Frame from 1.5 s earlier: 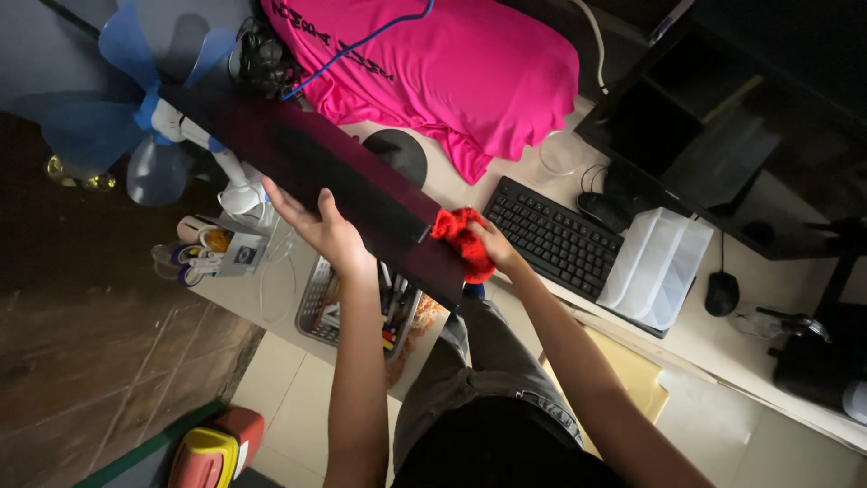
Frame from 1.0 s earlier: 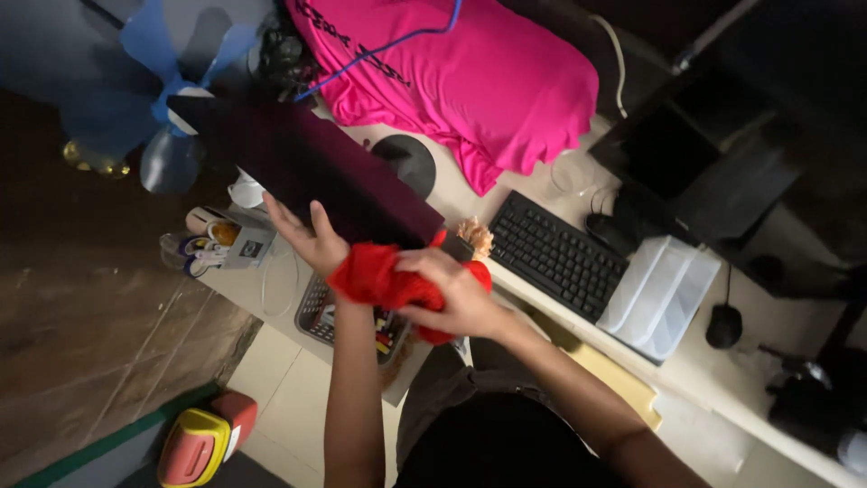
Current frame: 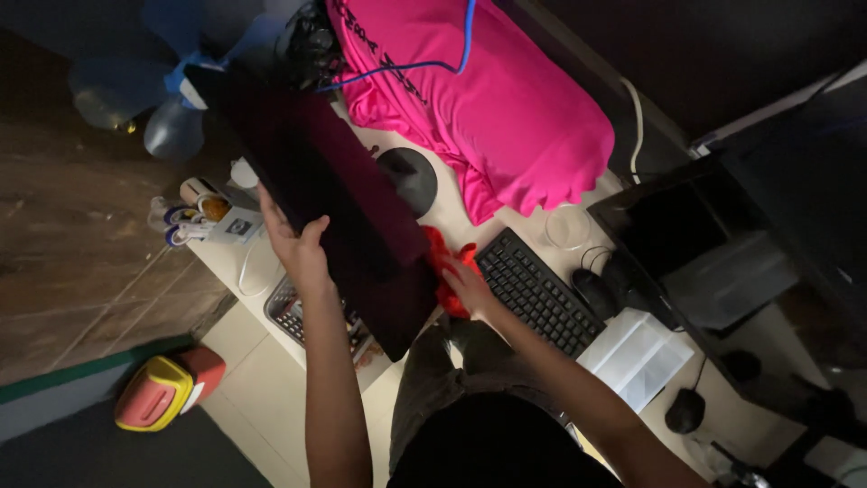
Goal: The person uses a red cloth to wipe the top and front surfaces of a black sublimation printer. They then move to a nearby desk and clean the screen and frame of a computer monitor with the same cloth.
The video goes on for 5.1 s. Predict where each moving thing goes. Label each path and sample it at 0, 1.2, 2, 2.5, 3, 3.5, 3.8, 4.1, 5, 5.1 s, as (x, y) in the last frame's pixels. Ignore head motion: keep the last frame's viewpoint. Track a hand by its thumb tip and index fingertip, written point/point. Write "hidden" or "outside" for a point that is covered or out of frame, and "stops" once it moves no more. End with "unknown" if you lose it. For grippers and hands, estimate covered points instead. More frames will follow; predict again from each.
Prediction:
red cloth: (451, 274) (452, 259) (435, 182) (445, 204) (442, 193) (430, 180) (405, 165) (419, 174) (437, 196) (445, 199)
black monitor with round base: (329, 201) (328, 217) (335, 225) (351, 204) (353, 214) (345, 216) stops
left hand: (326, 224)/(259, 179) (314, 244)/(255, 199) (324, 250)/(261, 209) (348, 231)/(287, 183) (341, 243)/(279, 200) (339, 244)/(276, 201) (333, 246)/(271, 201) (332, 248)/(270, 204) (336, 244)/(271, 199) (335, 242)/(272, 197)
right hand: (445, 273)/(445, 256) (439, 250)/(429, 215) (418, 193)/(397, 172) (433, 214)/(422, 196) (413, 179)/(402, 166) (398, 144)/(394, 132) (383, 128)/(377, 113) (373, 145)/(371, 130) (436, 189)/(438, 173) (448, 196)/(447, 179)

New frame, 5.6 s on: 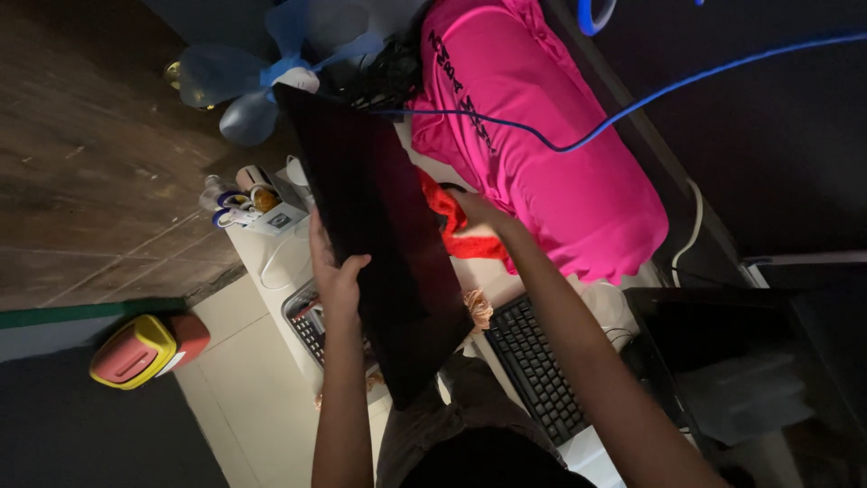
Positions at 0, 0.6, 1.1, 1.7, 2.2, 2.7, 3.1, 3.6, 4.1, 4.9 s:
red cloth: (458, 225) (449, 221) (460, 224) (461, 228) (462, 225) (492, 246) (494, 235) (499, 284) (498, 240) (486, 207)
black monitor with round base: (377, 237) (375, 233) (382, 235) (382, 240) (377, 240) (384, 237) (410, 232) (428, 231) (435, 231) (421, 222)
left hand: (364, 260)/(319, 203) (370, 259)/(324, 197) (366, 259)/(321, 198) (367, 263)/(323, 201) (365, 265)/(317, 208) (371, 261)/(324, 205) (412, 255)/(366, 196) (425, 247)/(379, 186) (432, 257)/(386, 193) (418, 265)/(374, 198)
right hand: (450, 233)/(441, 186) (435, 235)/(436, 199) (448, 237)/(435, 196) (449, 238)/(438, 203) (463, 238)/(465, 218) (492, 259)/(503, 216) (477, 260)/(479, 231) (487, 272)/(480, 249) (488, 264)/(483, 236) (503, 217)/(488, 214)

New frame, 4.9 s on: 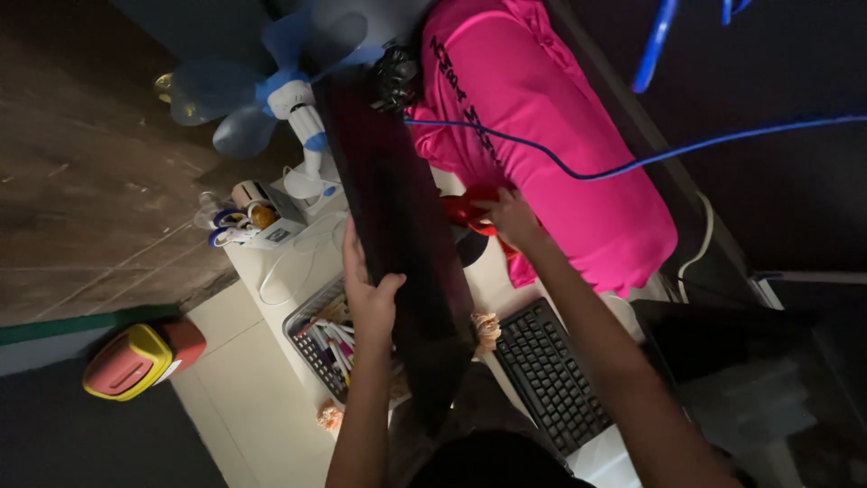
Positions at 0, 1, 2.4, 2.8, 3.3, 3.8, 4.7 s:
red cloth: (474, 211) (489, 219) (502, 298) (488, 310) (472, 349) (417, 300) (418, 199)
black monitor with round base: (400, 237) (401, 242) (431, 191) (439, 202) (452, 174) stops
gray basket of markers: (335, 342) (335, 342) (335, 342) (335, 342) (335, 342) (323, 298) (333, 300)
left hand: (399, 280)/(352, 213) (392, 270)/(348, 201) (444, 169)/(394, 122) (441, 153)/(401, 118) (408, 211)/(411, 191) (350, 241)/(354, 209) (323, 253)/(341, 227)
right hand: (492, 222)/(476, 219) (504, 247)/(481, 222) (472, 301)/(476, 276) (474, 303)/(478, 289) (473, 344)/(492, 316) (406, 321)/(409, 289) (415, 208)/(430, 189)

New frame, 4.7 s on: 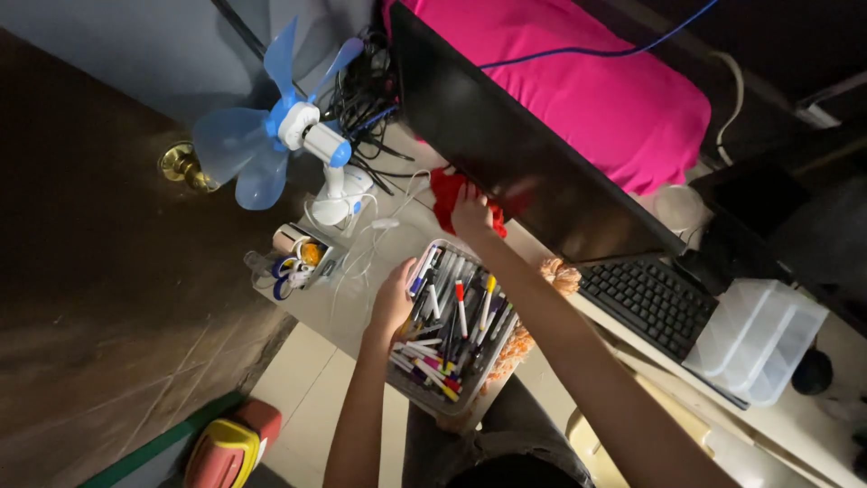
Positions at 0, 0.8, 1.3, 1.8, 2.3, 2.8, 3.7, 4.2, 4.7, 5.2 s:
red cloth: (458, 201) (492, 226) (485, 218) (473, 218) (480, 215) (493, 221) (502, 235) (479, 254) (460, 39) (473, 6)
left hand: (405, 290)/(411, 257) (513, 141)/(541, 96) (493, 132)/(533, 86) (492, 131)/(534, 84) (495, 130)/(539, 83) (496, 128)/(541, 81) (505, 134)/(549, 90) (492, 231)/(486, 177) (423, 31)/(439, 20) (434, 28)/outside
right hand: (459, 211)/(465, 186) (505, 250)/(488, 221) (433, 185)/(443, 162) (463, 211)/(477, 183) (483, 224)/(509, 202) (449, 224)/(461, 189) (520, 248)/(521, 222) (501, 213)/(514, 185) (456, 89)/(460, 0) (443, 24)/outside

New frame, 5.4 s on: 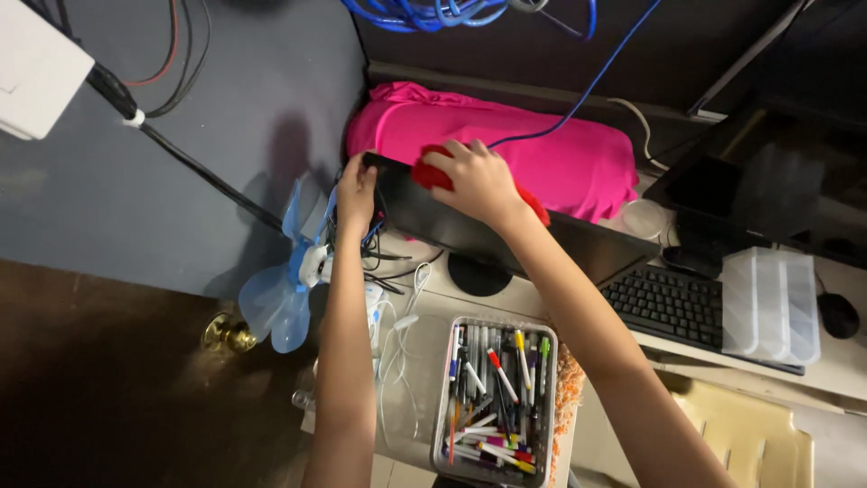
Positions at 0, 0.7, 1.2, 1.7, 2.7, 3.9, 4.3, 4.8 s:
red cloth: (454, 174) (461, 180) (608, 241) (657, 264) (591, 314) (461, 287) (494, 298) (468, 281)
left hand: (374, 169)/(368, 152) (397, 163)/(384, 133) (495, 207)/(485, 182) (527, 212)/(521, 189) (583, 238)/(583, 211) (586, 239)/(585, 215) (495, 265)/(502, 244) (469, 278)/(438, 273)
right hand: (436, 191)/(427, 157) (396, 163)/(396, 143) (554, 240)/(563, 213) (594, 250)/(613, 224) (626, 293)/(627, 286) (510, 277)/(492, 265) (504, 284)/(487, 270) (488, 308)/(490, 296)

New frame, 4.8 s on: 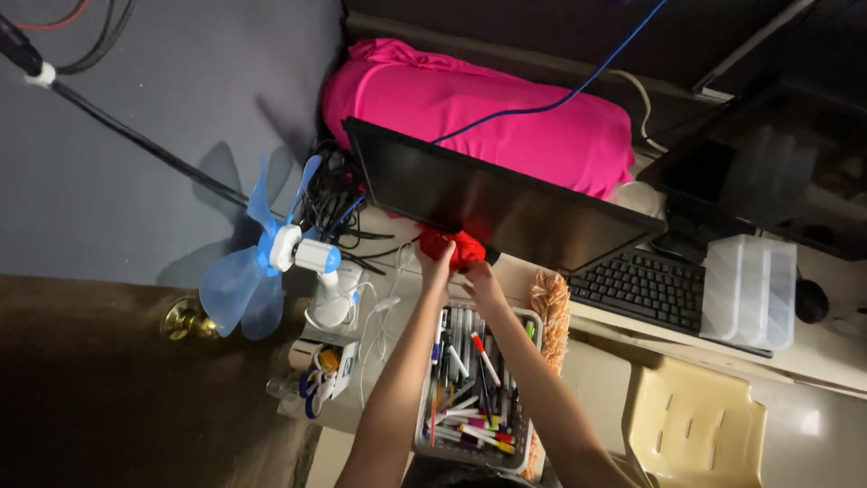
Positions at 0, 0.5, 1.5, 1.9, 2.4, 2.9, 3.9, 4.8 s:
red cloth: (451, 247) (426, 248) (334, 143) (342, 159) (341, 179) (353, 205) (350, 232) (378, 241)
left hand: (452, 244)/(421, 238) (411, 232)/(397, 224) (336, 148)/(313, 122) (337, 149)/(321, 128) (346, 174)/(323, 159) (356, 202)/(335, 191) (354, 246)/(337, 241) (365, 217)/(352, 219)
right hand: (470, 274)/(472, 262) (445, 193)/(450, 151) (432, 192)/(449, 154) (433, 191)/(449, 153) (430, 193)/(446, 157) (424, 195)/(441, 157) stops

